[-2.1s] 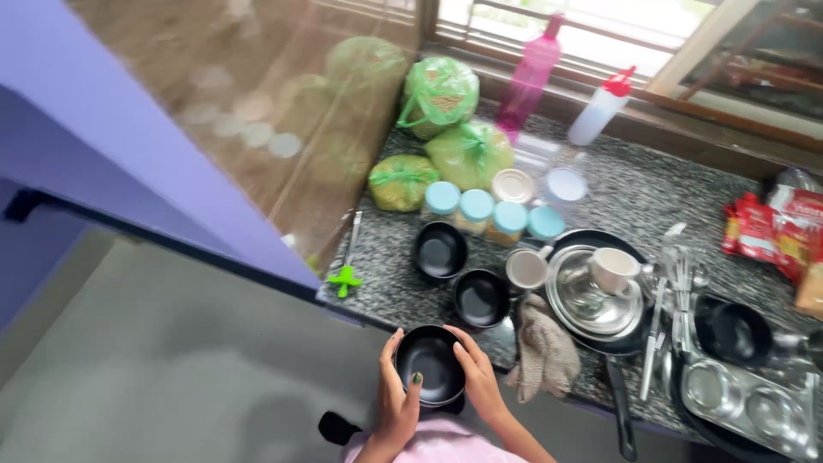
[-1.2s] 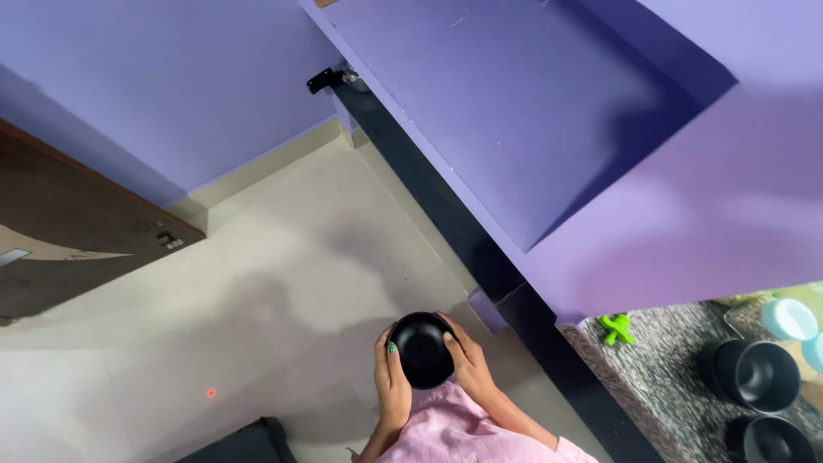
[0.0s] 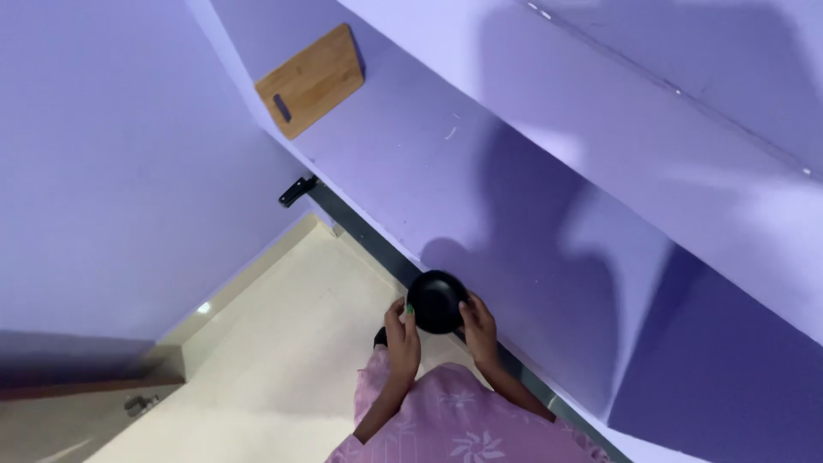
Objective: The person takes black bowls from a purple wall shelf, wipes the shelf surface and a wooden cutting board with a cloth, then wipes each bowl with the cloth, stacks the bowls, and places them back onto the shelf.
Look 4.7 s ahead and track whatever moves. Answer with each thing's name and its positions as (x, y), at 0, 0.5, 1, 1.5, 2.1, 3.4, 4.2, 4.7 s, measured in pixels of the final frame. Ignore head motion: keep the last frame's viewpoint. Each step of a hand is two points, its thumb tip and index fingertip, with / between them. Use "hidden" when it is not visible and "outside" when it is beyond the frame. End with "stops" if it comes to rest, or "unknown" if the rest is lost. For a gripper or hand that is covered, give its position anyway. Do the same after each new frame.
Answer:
small black bowl: (437, 301) (470, 240) (488, 248) (488, 248) hidden hidden hidden hidden
left hand: (411, 312)/(403, 298) (442, 266)/(437, 245) (459, 278)/(449, 251) (536, 406)/(552, 388) outside outside outside outside
right hand: (463, 303)/(464, 292) (480, 266)/(492, 259) (482, 283)/(503, 277) (543, 399)/(553, 394) outside outside outside outside

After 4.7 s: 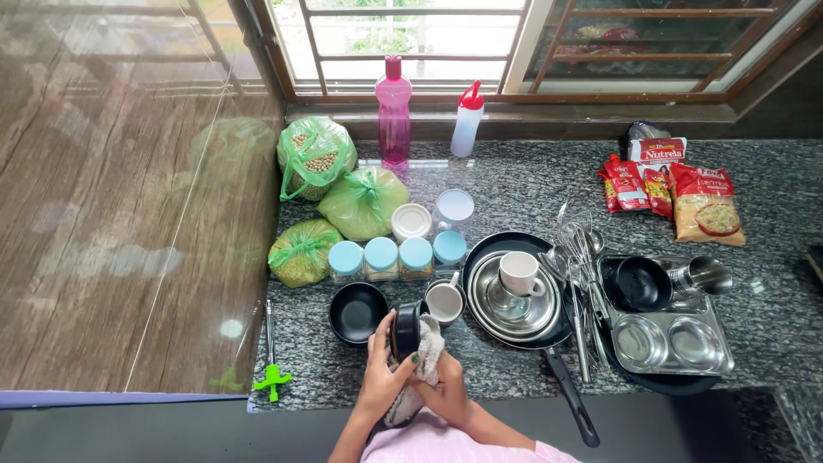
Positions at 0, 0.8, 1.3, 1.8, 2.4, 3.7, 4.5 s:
small black bowl: (406, 333) (408, 352) (410, 351) (414, 351) (407, 352) (403, 355) (414, 368)
grey-beige cloth: (424, 360) (424, 364) (428, 366) (431, 367) (430, 360) (422, 356) (450, 393)
left hand: (417, 354)/(392, 310) (402, 341)/(403, 327) (406, 346)/(410, 338) (407, 338)/(418, 331) (396, 336)/(411, 326) (400, 346)/(401, 328) (390, 346)/(396, 339)
right hand: (409, 380)/(412, 357) (405, 397)/(406, 379) (407, 396)/(404, 378) (401, 400)/(404, 374) (400, 415)/(404, 366) (393, 412)/(405, 349) (445, 354)/(434, 338)

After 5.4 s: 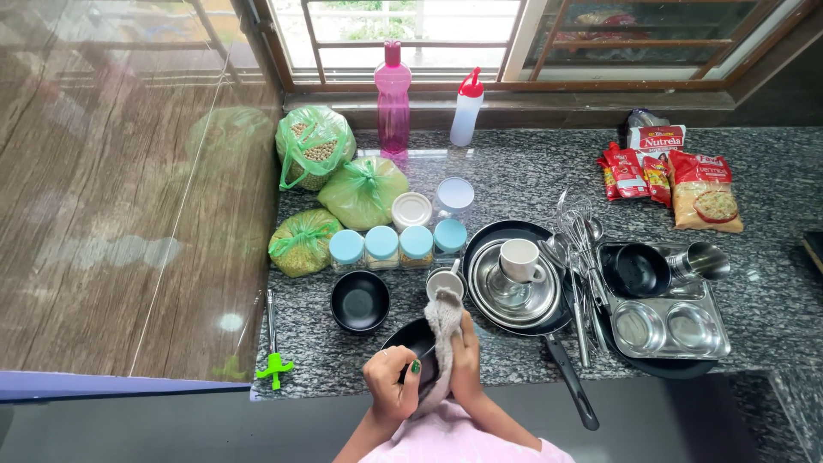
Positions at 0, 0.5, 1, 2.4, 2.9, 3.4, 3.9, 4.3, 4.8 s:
small black bowl: (413, 351) (393, 352) (434, 358) (442, 356) (429, 357) (444, 360) (440, 353) (431, 361) (438, 355)
grey-beige cloth: (442, 343) (422, 336) (450, 388) (456, 398) (449, 378) (458, 384) (450, 398) (444, 393) (458, 385)
left hand: (416, 361)/(412, 366) (424, 352)/(419, 364) (371, 347)/(406, 362) (392, 322)/(398, 356) (448, 338)/(436, 359) (427, 328)/(423, 348) (406, 323)/(412, 347) (454, 352)/(434, 357) (412, 321)/(416, 342)
right hand: (453, 330)/(446, 307) (429, 343)/(426, 338) (449, 315)/(447, 337) (463, 317)/(467, 339) (444, 327)/(445, 335) (465, 307)/(464, 338) (445, 318)/(438, 333) (440, 324)/(440, 345) (461, 304)/(468, 333)

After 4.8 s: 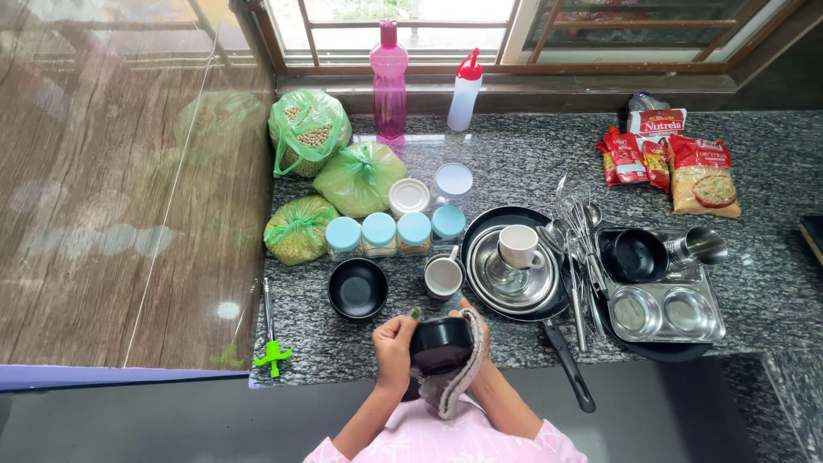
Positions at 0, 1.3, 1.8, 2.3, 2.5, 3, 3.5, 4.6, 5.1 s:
small black bowl: (440, 346) hidden (427, 353) (396, 358) (403, 367) (402, 382) (359, 397) outside outside
grey-beige cloth: (459, 376) (453, 331) (449, 363) (434, 375) (444, 362) (457, 338) (457, 338) hidden hidden
left hand: (414, 312)/(418, 333) (406, 332)/(422, 338) (405, 333)/(415, 350) (360, 345)/(372, 367) (373, 351)/(383, 373) (384, 372)/(384, 385) (325, 415)/(326, 394) outside outside
right hand: (464, 296)/(471, 325) (416, 345)/(408, 332) (459, 293)/(447, 296) (414, 315)/(413, 308) (416, 315)/(414, 305) (414, 340)/(398, 349) (368, 383)/(353, 357) outside outside

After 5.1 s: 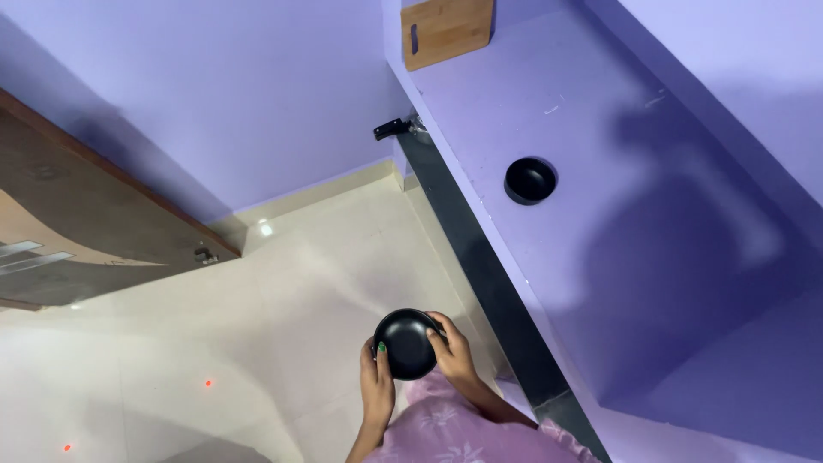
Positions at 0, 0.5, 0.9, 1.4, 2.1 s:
small black bowl: (408, 343) (444, 228) (521, 200) (536, 205) (539, 202)
left hand: (381, 347)/(380, 340) (422, 230)/(416, 219) (498, 192)/(502, 180) (515, 196)/(520, 191) (524, 195)/(523, 174)
right hand: (428, 331)/(426, 316) (461, 243)/(480, 227) (521, 221)/(549, 220) (531, 222)/(559, 230) (531, 218)/(563, 229)

